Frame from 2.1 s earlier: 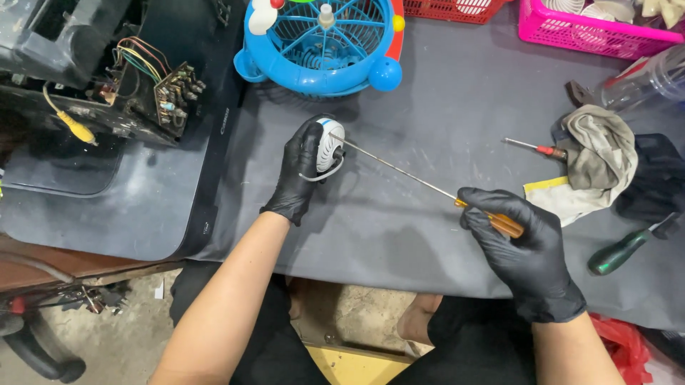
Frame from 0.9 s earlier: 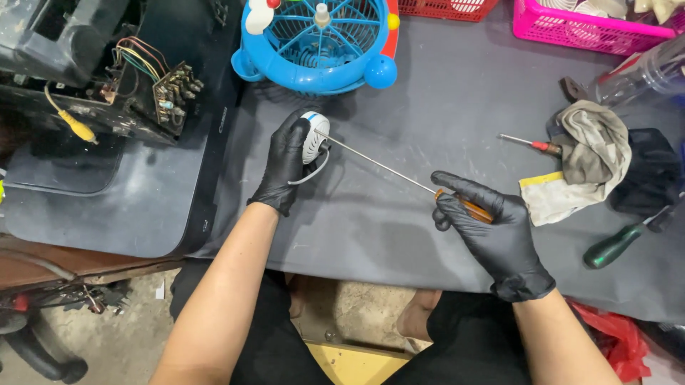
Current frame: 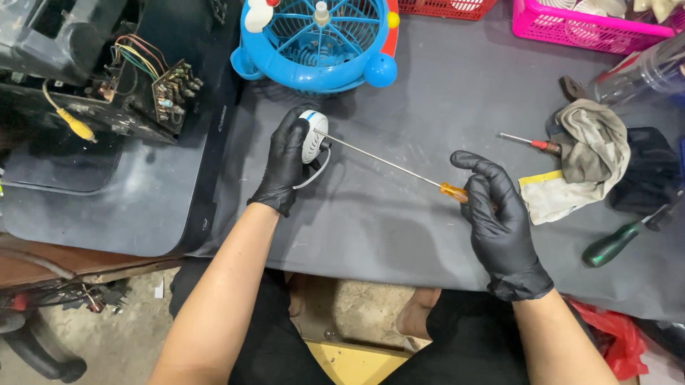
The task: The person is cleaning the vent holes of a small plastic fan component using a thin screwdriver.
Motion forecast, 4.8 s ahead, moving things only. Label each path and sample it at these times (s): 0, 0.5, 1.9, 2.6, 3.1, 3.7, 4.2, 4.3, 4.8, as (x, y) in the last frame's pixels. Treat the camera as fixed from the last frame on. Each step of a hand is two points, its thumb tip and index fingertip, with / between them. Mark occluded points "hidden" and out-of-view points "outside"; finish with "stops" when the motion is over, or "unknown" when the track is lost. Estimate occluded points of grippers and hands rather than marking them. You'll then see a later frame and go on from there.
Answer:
long screwdriver with orange handle: (409, 172) (385, 186) (382, 188) (392, 189) (399, 186) (398, 186) (407, 181) (411, 182) (404, 178)
left hand: (308, 122)/(316, 109) (298, 107)/(311, 103) (311, 115)/(318, 106) (329, 121)/(336, 115) (328, 115)/(335, 111) (329, 124)/(332, 124) (342, 124)/(339, 117) (337, 119)/(336, 115) (325, 107)/(334, 107)
right hand: (471, 181)/(459, 161) (416, 204)/(404, 217) (398, 204)/(388, 210) (404, 200)/(396, 202) (422, 200)/(413, 208) (416, 194)/(406, 201) (436, 190)/(431, 184) (453, 192)/(435, 186) (433, 184)/(416, 186)

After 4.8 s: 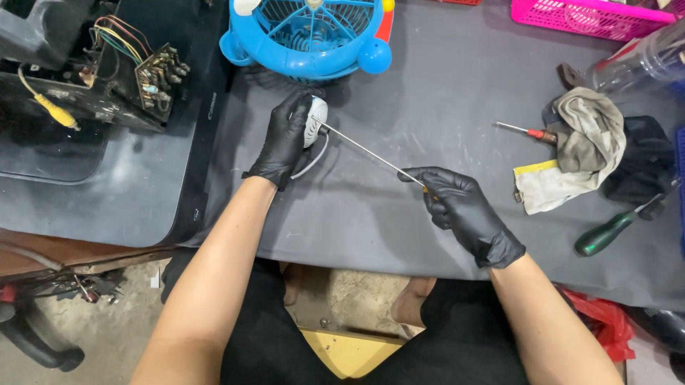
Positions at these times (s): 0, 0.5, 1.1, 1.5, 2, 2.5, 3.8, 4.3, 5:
white round vented fan motor housing: (315, 121) (319, 121) (314, 125) (354, 184) (351, 188) (342, 163) stops
long screwdriver with orange handle: (394, 167) (388, 174) (439, 145) (503, 93) (488, 106) (520, 124) (487, 165) (484, 172) (461, 210)
left hand: (314, 93)/(323, 93) (327, 96)/(334, 98) (303, 97)/(319, 100) (338, 148)/(390, 165) (341, 148)/(395, 177) (328, 125)/(368, 133) (336, 128)/(368, 143) (357, 183)/(362, 144) (351, 150)/(357, 137)
right hand: (423, 173)/(405, 174) (418, 197)/(408, 179) (488, 171)/(489, 163) (530, 126)/(524, 110) (525, 124)/(516, 117) (617, 151)/(601, 144) (567, 155)/(549, 165) (567, 168)/(551, 174) (544, 231)/(536, 225)

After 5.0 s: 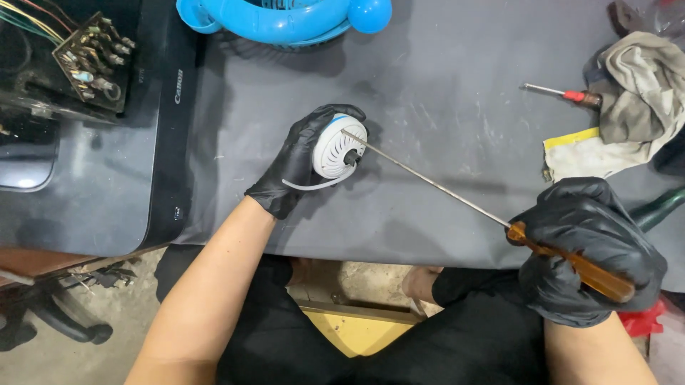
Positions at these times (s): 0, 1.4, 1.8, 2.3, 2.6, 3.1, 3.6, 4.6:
white round vented fan motor housing: (339, 147) (312, 119) (305, 115) (308, 119) (314, 123) (317, 126) (336, 130) (343, 144)
long screwdriver with orange handle: (482, 212) (432, 136) (474, 147) (466, 175) (471, 204) (481, 196) (484, 178) (467, 158)
left hand: (347, 134)/(355, 118) (302, 88)/(320, 84) (289, 83)/(310, 79) (290, 87)/(313, 86) (299, 94)/(319, 89) (302, 95)/(328, 93) (323, 101)/(350, 94) (337, 112)/(366, 115)
right hand: (592, 247)/(578, 231) (492, 163)/(482, 140) (517, 158)/(503, 149) (520, 187)/(498, 179) (528, 199)/(506, 196) (543, 196)/(519, 197) (540, 176)/(527, 181) (524, 174)/(516, 165)

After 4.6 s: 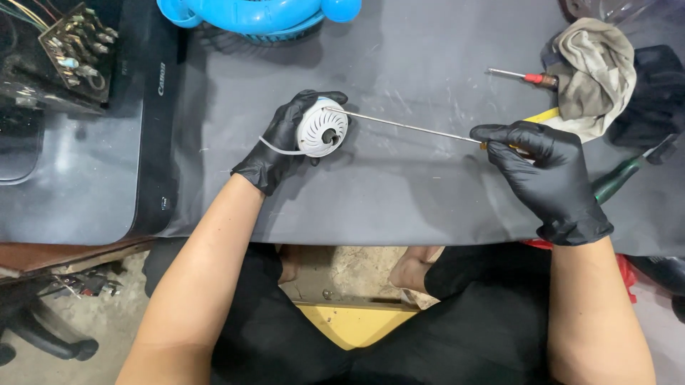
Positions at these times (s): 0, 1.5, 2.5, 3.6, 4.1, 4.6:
white round vented fan motor housing: (322, 127) (319, 125) (313, 122) (282, 102) (274, 84) (278, 80)
long screwdriver with orange handle: (437, 133) (432, 145) (423, 162) (396, 146) (385, 101) (388, 95)
left hand: (314, 96)/(343, 99) (313, 99)/(335, 99) (316, 99)/(332, 94) (291, 79)/(303, 65) (266, 57)/(277, 36) (278, 54)/(282, 41)
right hand: (488, 142)/(480, 135) (481, 156)/(472, 150) (466, 184)/(457, 177) (449, 162)/(428, 144) (452, 88)/(423, 98) (454, 87)/(431, 90)

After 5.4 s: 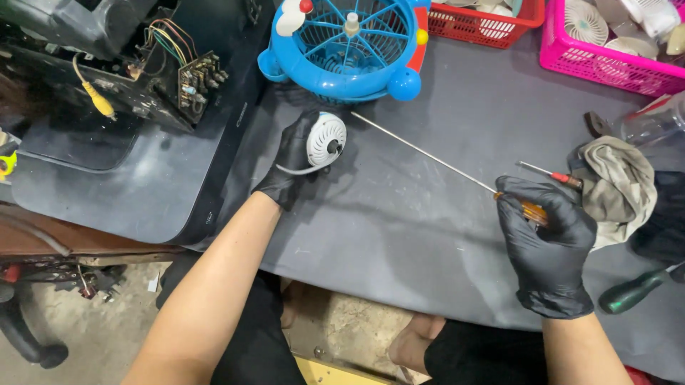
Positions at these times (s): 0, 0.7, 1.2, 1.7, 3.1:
white round vented fan motor housing: (326, 140) (336, 150) (338, 153) (341, 151) (332, 148)
long screwdriver with orange handle: (452, 168) (438, 183) (437, 186) (435, 204) (424, 193)
left hand: (331, 146)/(331, 111) (326, 119)/(349, 126) (333, 122)/(352, 129) (338, 130)/(357, 131) (338, 131)/(348, 128)
right hand: (506, 190)/(507, 189) (490, 205)/(494, 202) (488, 205)/(491, 208) (475, 228)/(475, 225) (470, 219)/(469, 201)

